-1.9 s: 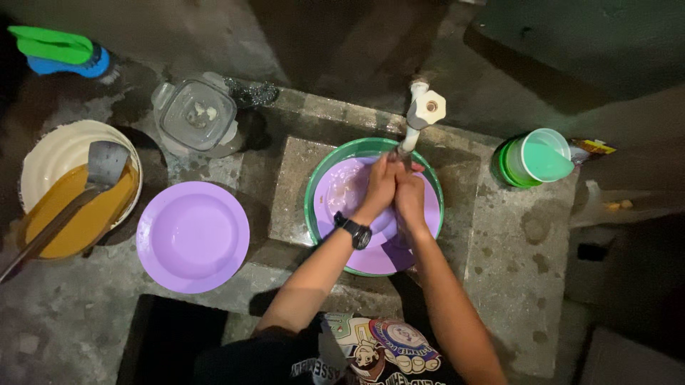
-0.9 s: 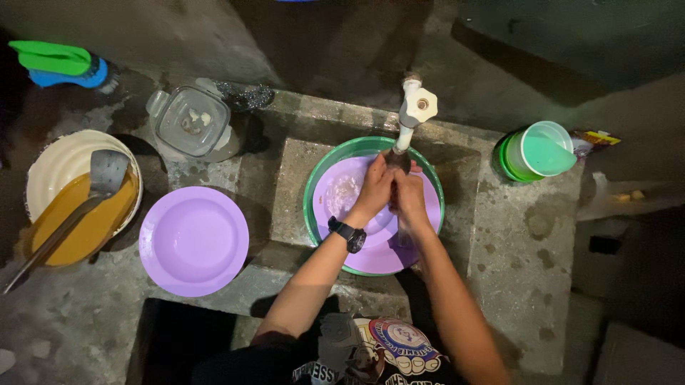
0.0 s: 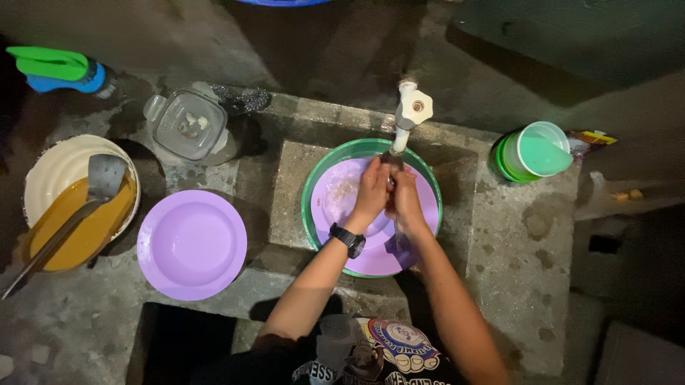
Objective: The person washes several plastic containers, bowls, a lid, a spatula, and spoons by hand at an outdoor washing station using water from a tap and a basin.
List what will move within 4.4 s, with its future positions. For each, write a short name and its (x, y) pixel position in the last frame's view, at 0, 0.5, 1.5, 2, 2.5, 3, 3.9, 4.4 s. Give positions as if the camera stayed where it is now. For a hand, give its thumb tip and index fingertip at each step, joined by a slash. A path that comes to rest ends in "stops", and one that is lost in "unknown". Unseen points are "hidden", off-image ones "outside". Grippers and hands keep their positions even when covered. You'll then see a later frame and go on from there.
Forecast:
metal spoon: (394, 190) (389, 188) (363, 193) (190, 201) (121, 190) stops
small purple plastic bowl: (358, 201) (358, 201) (358, 201) (358, 201) (358, 201) (375, 203) (388, 184) (373, 191)
left hand: (386, 165)/(392, 160) (393, 172)/(397, 149) (347, 155)/(367, 172) (193, 199)/(210, 192) (191, 236)/(145, 238) (365, 219)/(348, 191) (357, 187)/(340, 170) (312, 178)/(326, 181)
right hand: (393, 169)/(393, 188) (396, 169)/(390, 195) (374, 209)/(371, 226) (246, 218)/(255, 234) (215, 211)/(204, 213) (377, 229)/(360, 211) (430, 182)/(437, 166) (416, 188)/(414, 176)

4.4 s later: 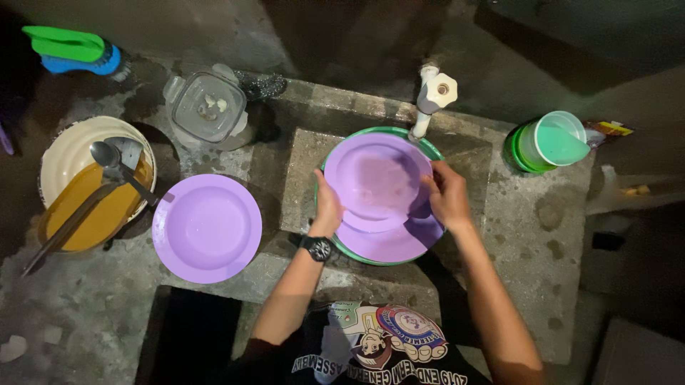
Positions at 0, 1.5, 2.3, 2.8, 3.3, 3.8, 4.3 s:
small purple plastic bowl: (379, 182) (382, 169) (237, 223) (208, 234) stops
small purple plastic bowl: hidden hidden (369, 193) (369, 193) (392, 189) (381, 176) (397, 172)
left hand: (317, 170)/(331, 172) (340, 162)/(352, 155) (200, 269)/(173, 270) (252, 241)/(224, 229) (361, 195)/(348, 173) (346, 176)/(343, 160) (349, 178)/(351, 156)
right hand: (422, 179)/(421, 167) (360, 215)/(354, 188) (285, 209)/(281, 197) (336, 188)/(336, 186) (376, 195)/(373, 177) (431, 168)/(431, 154) (454, 178)/(447, 161)

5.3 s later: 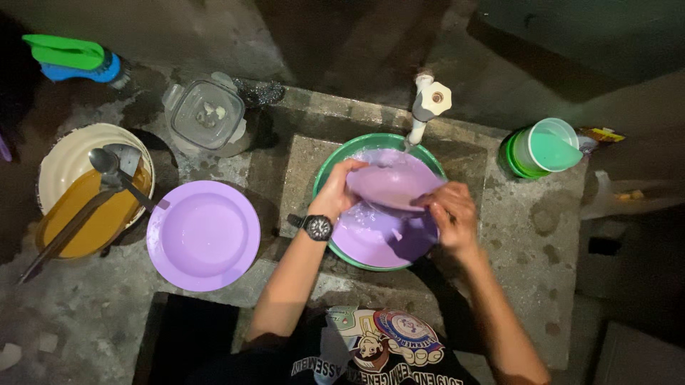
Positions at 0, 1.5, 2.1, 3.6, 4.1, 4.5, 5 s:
metal spoon: hidden (382, 201) hidden (401, 182) (378, 195) (195, 198) (128, 193)
small purple plastic bowl: (394, 185) (220, 237) (207, 235) stops
left hand: (354, 162)/(365, 166) (219, 270)/(179, 268) (351, 213)/(356, 192) (404, 161)/(413, 158) (373, 178)/(380, 186) (235, 211)/(225, 191) (190, 225)/(175, 209)
right hand: (433, 203)/(420, 204) (272, 236)/(271, 205) (395, 194)/(405, 175) (394, 201)/(393, 194) (390, 208)/(387, 200) (265, 207)/(265, 219) (200, 196)/(197, 210)

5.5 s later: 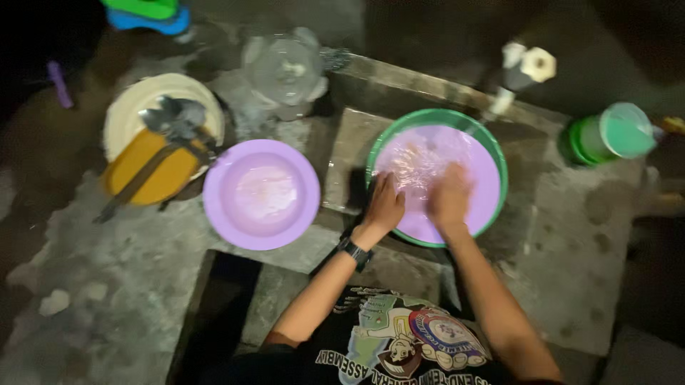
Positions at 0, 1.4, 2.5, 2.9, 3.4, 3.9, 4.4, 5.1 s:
large purple plastic plate: (436, 183) (448, 190) (492, 208) (452, 183) (415, 151) (372, 218) (277, 207) (289, 211)
left hand: (402, 190)/(394, 170) (380, 172)/(376, 169) (407, 165)/(421, 192) (375, 162)/(381, 149) (356, 172)/(355, 156) (258, 233)/(274, 219) (227, 242)/(198, 222) (414, 195)/(406, 171)
right hand: (435, 185)/(448, 165) (424, 153)/(452, 131) (563, 243)/(551, 208) (512, 207)/(495, 169) (397, 212)/(393, 183) (474, 152)/(443, 162) (342, 160)/(345, 138) (412, 215)/(407, 209)

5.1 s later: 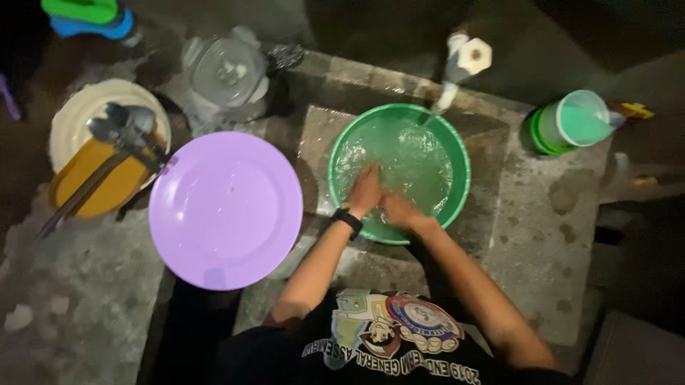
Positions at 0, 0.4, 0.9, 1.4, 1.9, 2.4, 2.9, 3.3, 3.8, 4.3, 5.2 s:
green plastic basin: (399, 173) (395, 175) (394, 196) (407, 201) (401, 180) (375, 183) (405, 171) (403, 168) (402, 190) stops
white tap handle: (474, 56) (474, 56) (474, 56) (474, 56) (474, 56) (474, 56) (474, 56) (474, 56) (461, 76) (462, 73) (452, 83)
left hand: (384, 187)/(375, 163) (327, 158)/(320, 142) (323, 186)/(325, 178) (331, 191)/(325, 178) (361, 150)/(350, 121) (450, 168)/(420, 114) (336, 190)/(324, 180) (343, 185)/(335, 171) (422, 141)/(429, 137) (423, 142)/(422, 143) (341, 174)/(347, 153)
right hand: (384, 207)/(379, 201) (450, 187)/(466, 165) (453, 191)/(461, 169) (477, 182)/(483, 159) (448, 219)/(433, 203) (410, 239)/(402, 249) (456, 212)/(446, 193) (426, 139)/(439, 114) (435, 102)/(464, 59) (437, 94)/(476, 57) (374, 176)/(385, 153)

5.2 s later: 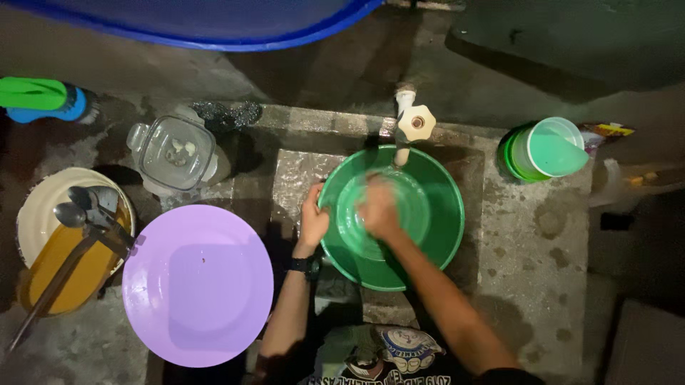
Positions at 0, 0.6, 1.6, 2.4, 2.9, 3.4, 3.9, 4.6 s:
green plastic basin: (391, 218) (367, 198) (388, 208) stops
white tap handle: (416, 123) (416, 123) (416, 120) (415, 117) (415, 117) (414, 117) (414, 119) (389, 105)
left hand: (326, 207)/(329, 186) (322, 227)/(328, 189) (374, 174)/(369, 156) (403, 166)/(396, 175) (392, 162)/(396, 164) (396, 161)/(394, 165) (393, 167)/(391, 164) (422, 168)/(426, 152)
right hand: (358, 205)/(366, 182) (353, 236)/(349, 220) (395, 138)/(415, 95) (391, 132)/(417, 94) (393, 133)/(415, 94) (392, 135)/(413, 92) (392, 138)/(414, 93) (468, 151)/(471, 145)

